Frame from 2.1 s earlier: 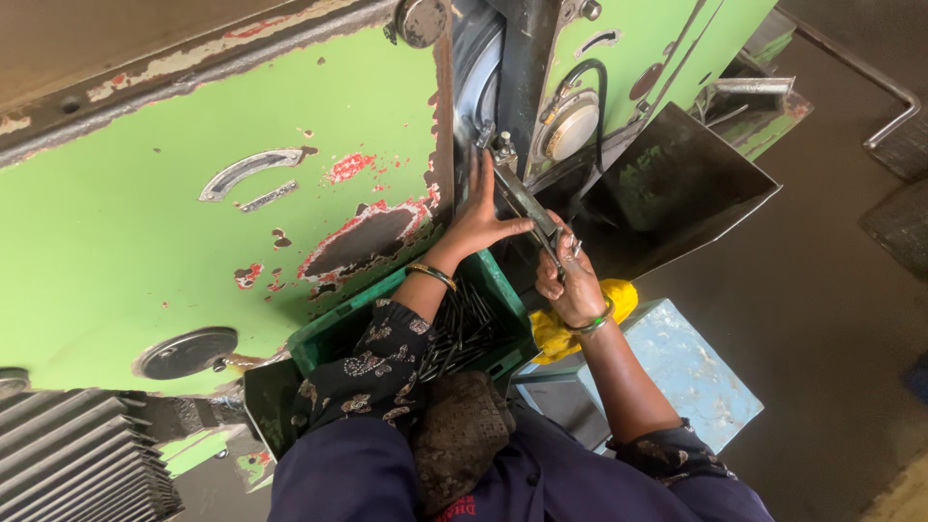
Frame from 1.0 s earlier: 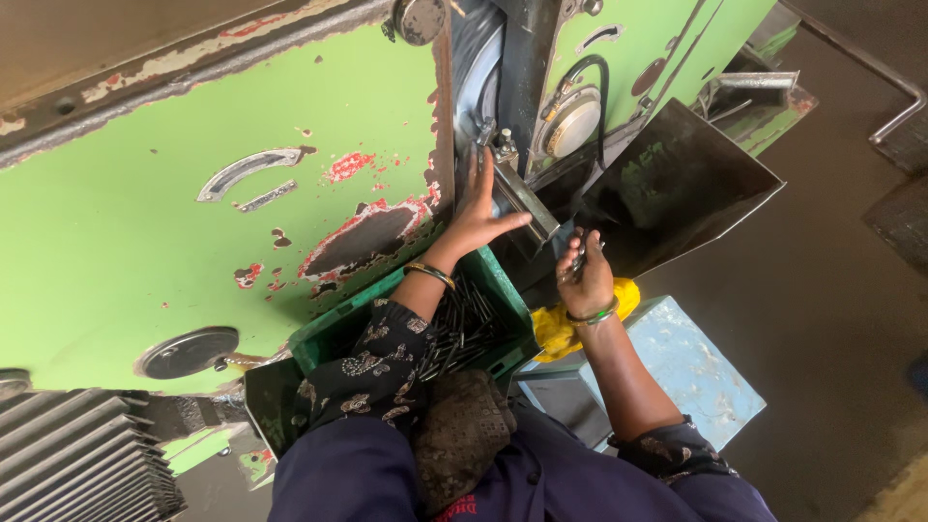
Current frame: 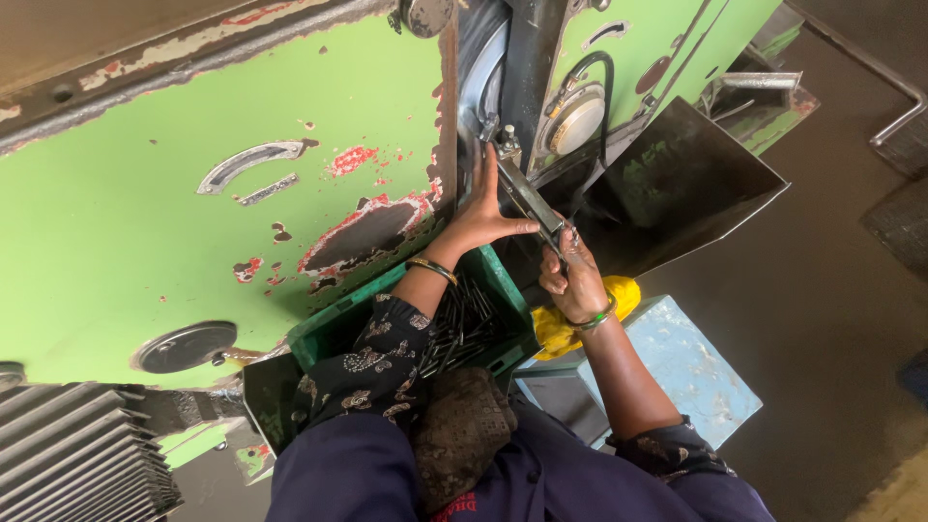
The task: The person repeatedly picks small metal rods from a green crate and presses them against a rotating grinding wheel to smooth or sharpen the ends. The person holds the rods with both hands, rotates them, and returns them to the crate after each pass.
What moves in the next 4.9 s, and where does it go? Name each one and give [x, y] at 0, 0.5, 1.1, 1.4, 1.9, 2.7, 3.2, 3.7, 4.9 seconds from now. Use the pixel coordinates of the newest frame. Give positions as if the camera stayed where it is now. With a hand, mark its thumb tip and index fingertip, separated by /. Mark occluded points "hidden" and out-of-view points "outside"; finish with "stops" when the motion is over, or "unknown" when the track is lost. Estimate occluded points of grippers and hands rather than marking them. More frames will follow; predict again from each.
left hand: [535, 232]/[484, 142] [532, 221]/[484, 145] [522, 202]/[486, 144] [526, 207]/[487, 141] [513, 189]/[489, 142] [509, 190]/[489, 146] [533, 229]/[483, 143] [506, 185]/[487, 145] [510, 188]/[487, 146]
right hand: [572, 230]/[549, 211] [579, 233]/[567, 208] [576, 231]/[570, 245] [568, 237]/[565, 241] [578, 233]/[573, 230] [587, 234]/[577, 217] [562, 239]/[552, 209] [570, 235]/[568, 211] [576, 231]/[573, 235]

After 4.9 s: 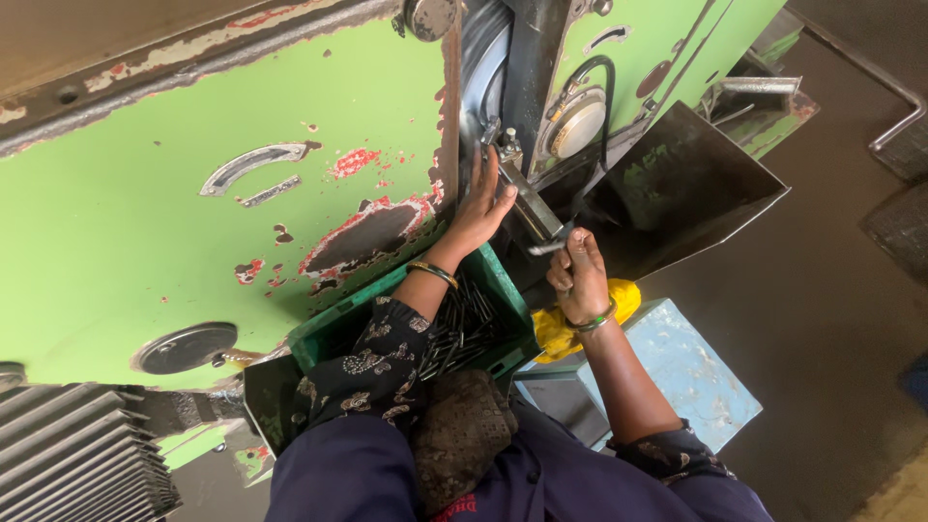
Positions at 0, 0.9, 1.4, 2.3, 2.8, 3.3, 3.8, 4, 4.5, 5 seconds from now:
small bunch of metal rods: [555, 248] [565, 253] [582, 240] [561, 254] [559, 256] [560, 257] [559, 259] [558, 254] hidden hidden
left hand: [512, 189]/[489, 147] [533, 231]/[485, 146] [515, 194]/[491, 147] [517, 192]/[491, 145] [533, 227]/[488, 146] [513, 192]/[489, 145] [510, 188]/[488, 146] [515, 191]/[484, 142] [467, 283]/[478, 238] [463, 263]/[473, 240]
right hand: [577, 233]/[574, 237] [573, 246]/[576, 227] [593, 231]/[581, 224] [574, 231]/[553, 215] [572, 230]/[551, 222] [572, 230]/[550, 221] [569, 231]/[550, 221] [569, 229]/[550, 218] [582, 235]/[576, 218] [537, 257]/[537, 246]

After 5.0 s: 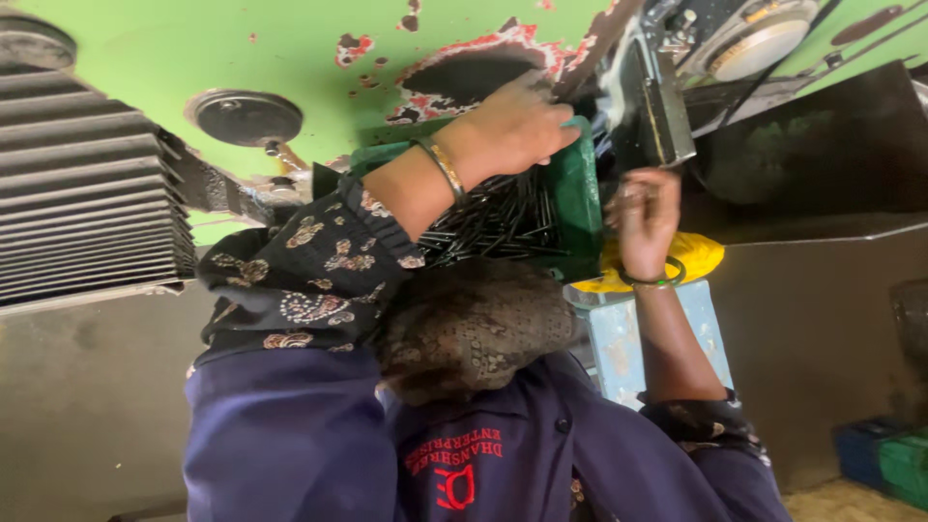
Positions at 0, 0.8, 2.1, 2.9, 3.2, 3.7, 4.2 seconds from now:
large bunch of metal rods: hidden hidden hidden hidden [530, 248] [521, 234] [516, 232]
left hand: [545, 157]/[566, 136] [589, 183]/[588, 183] [578, 210]/[591, 187] [576, 195]/[590, 172] [575, 207]/[596, 181] [578, 204]/[610, 179] [569, 206]/[595, 176]
right hand: [630, 181]/[635, 170] [487, 223]/[471, 196] [491, 232]/[473, 204] [495, 230]/[481, 204] [514, 247]/[503, 227] [509, 212]/[504, 184] [510, 256]/[492, 231]

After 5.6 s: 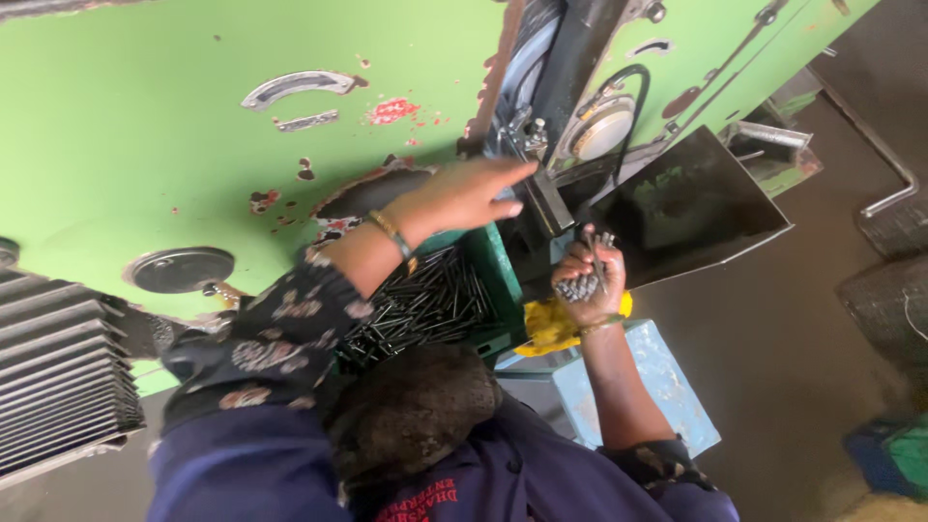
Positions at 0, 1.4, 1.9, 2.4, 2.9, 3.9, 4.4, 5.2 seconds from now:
large bunch of metal rods: [584, 270] [565, 268] [565, 270] [561, 271] [563, 271] [560, 276] [563, 274] [569, 273]
left hand: [509, 212]/[526, 167] [537, 225]/[505, 133] [526, 184]/[507, 136] [537, 206]/[508, 132] [538, 230]/[505, 138] [530, 191]/[505, 133] stops
right hand: [601, 250]/[594, 230] [573, 243]/[569, 238] [573, 248]/[572, 249] [569, 246]/[565, 246] [571, 247]/[566, 240] [565, 253]/[564, 251] [571, 251]/[569, 251] [582, 245]/[577, 243]

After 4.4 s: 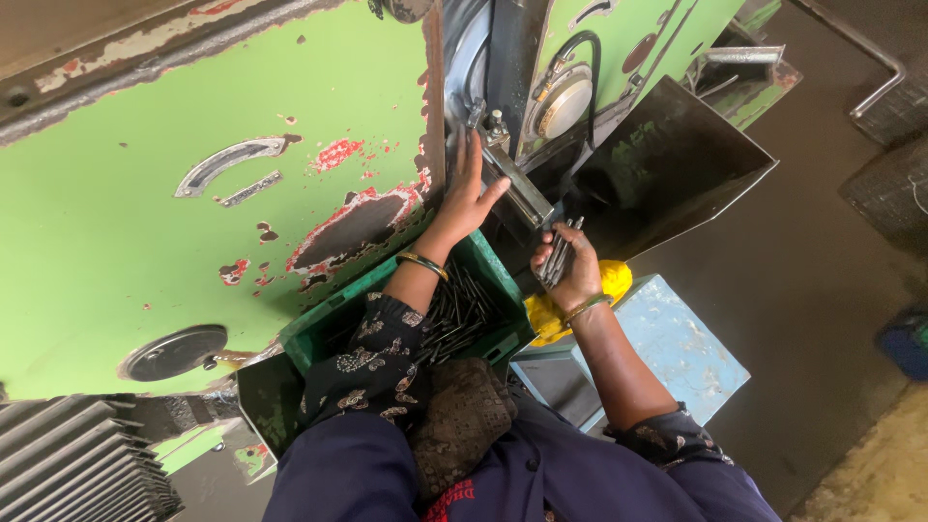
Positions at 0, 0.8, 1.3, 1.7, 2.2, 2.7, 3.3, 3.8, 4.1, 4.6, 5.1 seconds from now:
left hand: [509, 180]/[472, 128] [509, 184]/[471, 129] [508, 176]/[469, 126] [528, 220]/[467, 129] [495, 163]/[473, 122] [511, 184]/[471, 127] [523, 209]/[468, 127] [521, 205]/[470, 129] [525, 213]/[469, 130] [521, 197]/[469, 127] [525, 209]/[469, 128]
right hand: [563, 229]/[561, 229] [572, 219]/[567, 219] [567, 235]/[559, 217] [565, 222]/[551, 223] [564, 224]/[562, 221] [569, 220]/[561, 214] [557, 231]/[552, 228] [561, 225]/[555, 224] [554, 230]/[554, 224] [571, 221]/[574, 206] [576, 227]/[569, 212]

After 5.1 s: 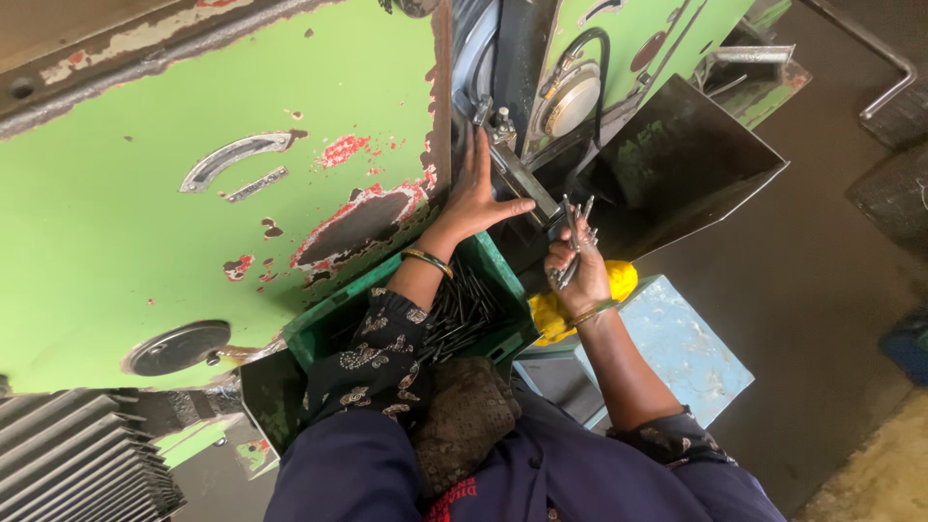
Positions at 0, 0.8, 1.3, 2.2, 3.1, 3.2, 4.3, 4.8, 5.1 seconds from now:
left hand: [531, 208]/[476, 126] [501, 166]/[477, 124] [516, 182]/[480, 123] [526, 208]/[477, 127] [523, 197]/[477, 125] [513, 179]/[478, 123] [509, 169]/[477, 122] [518, 184]/[478, 124] [506, 175]/[478, 127]

